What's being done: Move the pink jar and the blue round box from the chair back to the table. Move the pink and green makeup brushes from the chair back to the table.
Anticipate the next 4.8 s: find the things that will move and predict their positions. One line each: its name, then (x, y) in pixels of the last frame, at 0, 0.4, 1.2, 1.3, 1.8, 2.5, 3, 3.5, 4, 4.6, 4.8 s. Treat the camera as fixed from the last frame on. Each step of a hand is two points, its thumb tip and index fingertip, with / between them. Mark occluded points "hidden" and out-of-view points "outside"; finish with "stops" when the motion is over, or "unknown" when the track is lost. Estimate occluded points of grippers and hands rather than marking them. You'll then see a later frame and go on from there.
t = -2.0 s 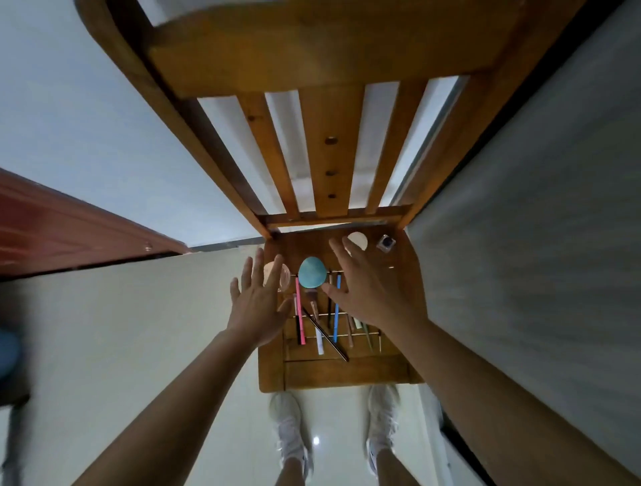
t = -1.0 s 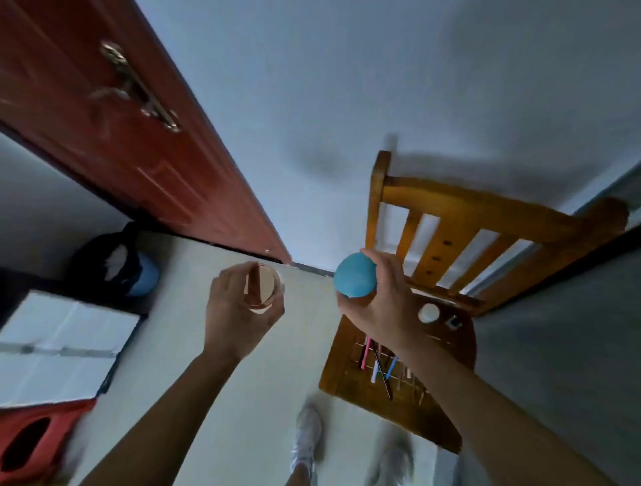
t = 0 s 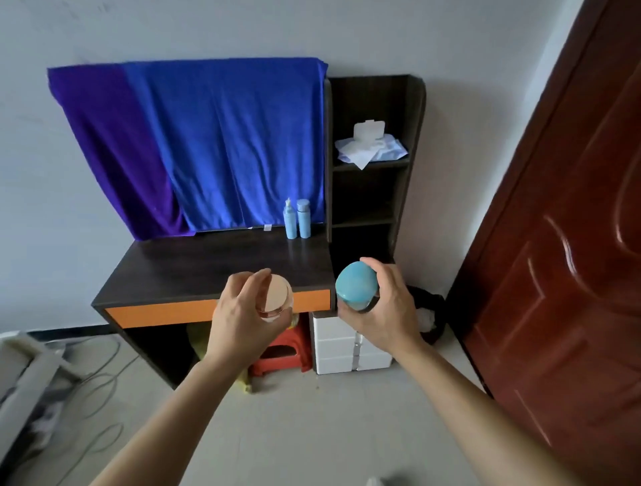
pink jar: (274, 297) (266, 226) (241, 221) (247, 226) (255, 234) stops
blue round box: (357, 285) (315, 219) (269, 219) (268, 224) (269, 231) stops
left hand: (290, 310)/(269, 271) (276, 233)/(262, 212) (245, 227)/(242, 213) (250, 231)/(246, 219) (258, 237)/(255, 228) (269, 159)/(275, 148) (332, 243)/(354, 226) outside unknown
right hand: (339, 305)/(360, 260) (305, 231)/(316, 205) (261, 224)/(273, 208) (262, 229)/(273, 214) (269, 237)/(276, 221) (297, 169)/(310, 158) (364, 318)/(401, 316) unknown

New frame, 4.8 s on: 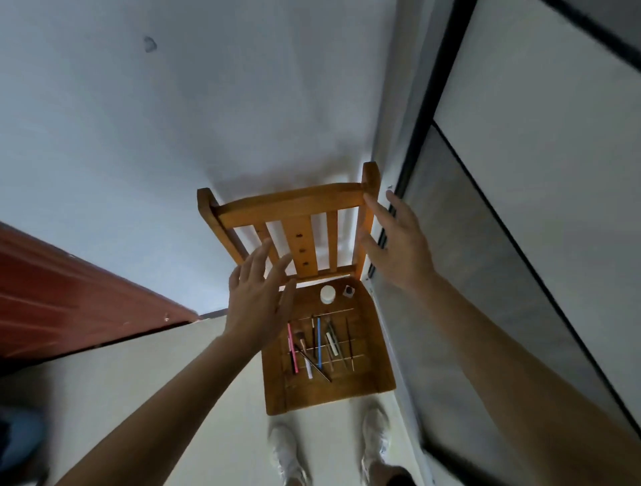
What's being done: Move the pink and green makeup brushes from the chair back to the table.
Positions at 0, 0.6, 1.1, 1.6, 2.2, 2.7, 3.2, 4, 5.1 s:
pink makeup brush with small black brush: (292, 349) (292, 349) (289, 343) (237, 301) outside hidden hidden hidden hidden
green makeup brush with green tube: (334, 341) (334, 341) (331, 337) (296, 284) outside hidden hidden hidden hidden
left hand: (296, 280)/(292, 258) (293, 351)/(284, 344) (290, 355)/(288, 355) (243, 316)/(239, 315) outside unknown
right hand: (358, 227)/(371, 192) (325, 338)/(337, 319) (329, 344)/(335, 346) (295, 296)/(299, 296) outside unknown

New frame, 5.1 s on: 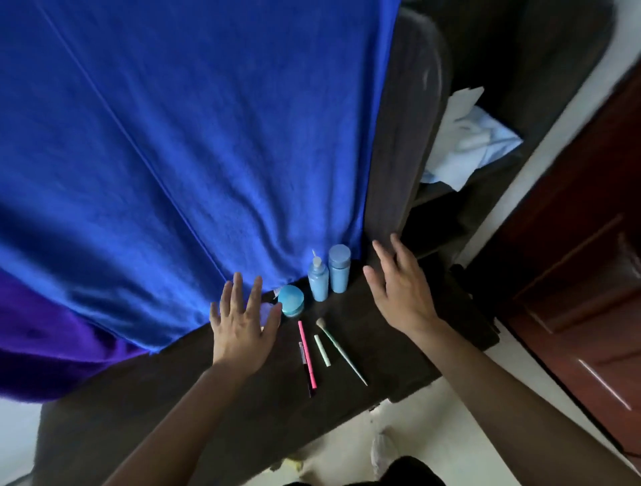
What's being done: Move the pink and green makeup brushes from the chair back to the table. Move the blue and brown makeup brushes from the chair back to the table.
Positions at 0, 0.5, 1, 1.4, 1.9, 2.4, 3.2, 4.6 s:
left hand: (279, 306)/(259, 279) (507, 401)/(508, 336) unknown
right hand: (367, 269)/(377, 244) outside unknown

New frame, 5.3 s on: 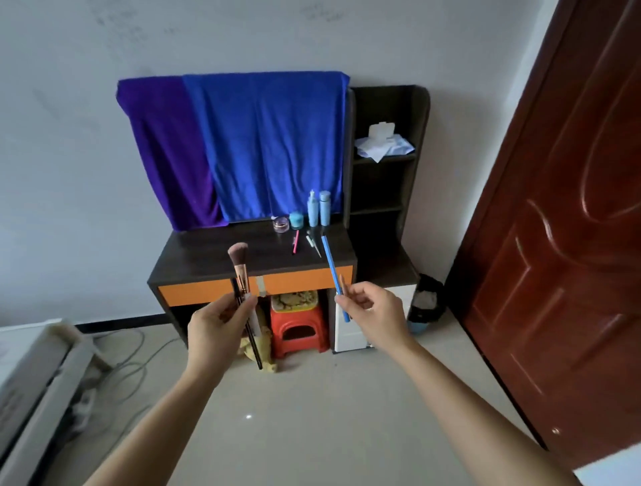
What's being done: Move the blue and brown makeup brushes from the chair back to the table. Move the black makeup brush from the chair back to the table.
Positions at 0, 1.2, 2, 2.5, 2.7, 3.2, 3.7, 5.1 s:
brown-bristled white brush with black pencil: (245, 299) (235, 228) (242, 251) stops
blue makeup brush with brown pencil: (335, 280) (263, 220) (268, 243) stops
left hand: (253, 297)/(254, 308) (237, 226)/(236, 228) (237, 194)/(231, 187) (283, 171)/(288, 155) (325, 192)/(339, 175) (526, 411)/(586, 382) outside outside
right hand: (338, 296)/(342, 297) (262, 226)/(266, 226) (275, 190)/(283, 184) (320, 179)/(335, 160) (360, 212)/(383, 195) outside outside outside

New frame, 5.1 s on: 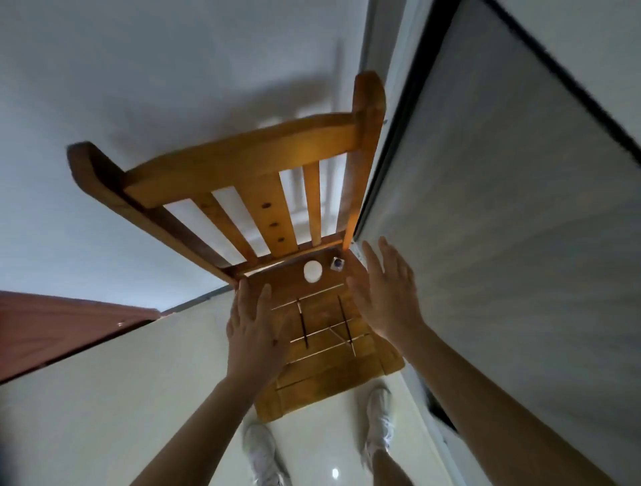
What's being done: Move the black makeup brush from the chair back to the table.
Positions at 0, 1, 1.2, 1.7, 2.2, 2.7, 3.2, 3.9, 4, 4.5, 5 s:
black makeup brush with silver ferrule: (302, 324) (305, 326) (301, 329) (221, 305) hidden hidden hidden hidden hidden hidden hidden
thin dark makeup brush with brown stick: (346, 327) (340, 322) (341, 327) (302, 316) outside hidden hidden hidden hidden hidden hidden
left hand: (290, 309)/(269, 277) (299, 336)/(297, 332) (296, 341)/(295, 338) (215, 325)/(218, 323) unknown
right hand: (346, 274)/(363, 243) (340, 327)/(342, 327) (340, 335)/(344, 342) (292, 318)/(294, 314) outside unknown

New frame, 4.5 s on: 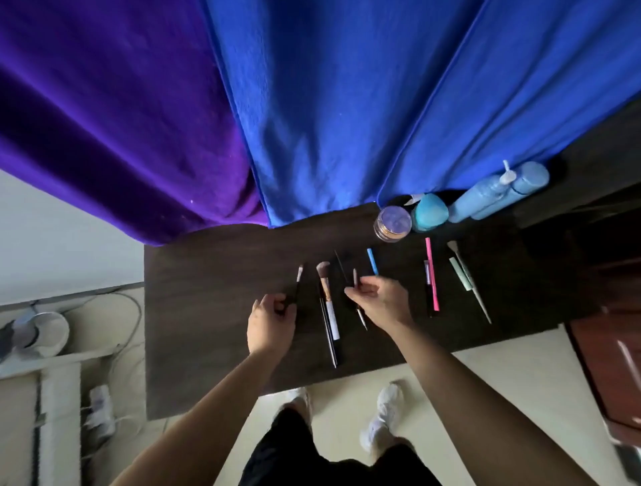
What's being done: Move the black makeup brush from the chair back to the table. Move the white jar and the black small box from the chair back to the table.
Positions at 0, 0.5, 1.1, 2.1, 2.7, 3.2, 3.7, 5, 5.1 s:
black makeup brush with silver ferrule: (296, 288) (311, 324) hidden hidden hidden hidden hidden hidden hidden
left hand: (292, 307)/(284, 300) (317, 286)/(290, 258) outside unknown
right hand: (346, 291)/(354, 283) (427, 281)/(437, 265) outside unknown

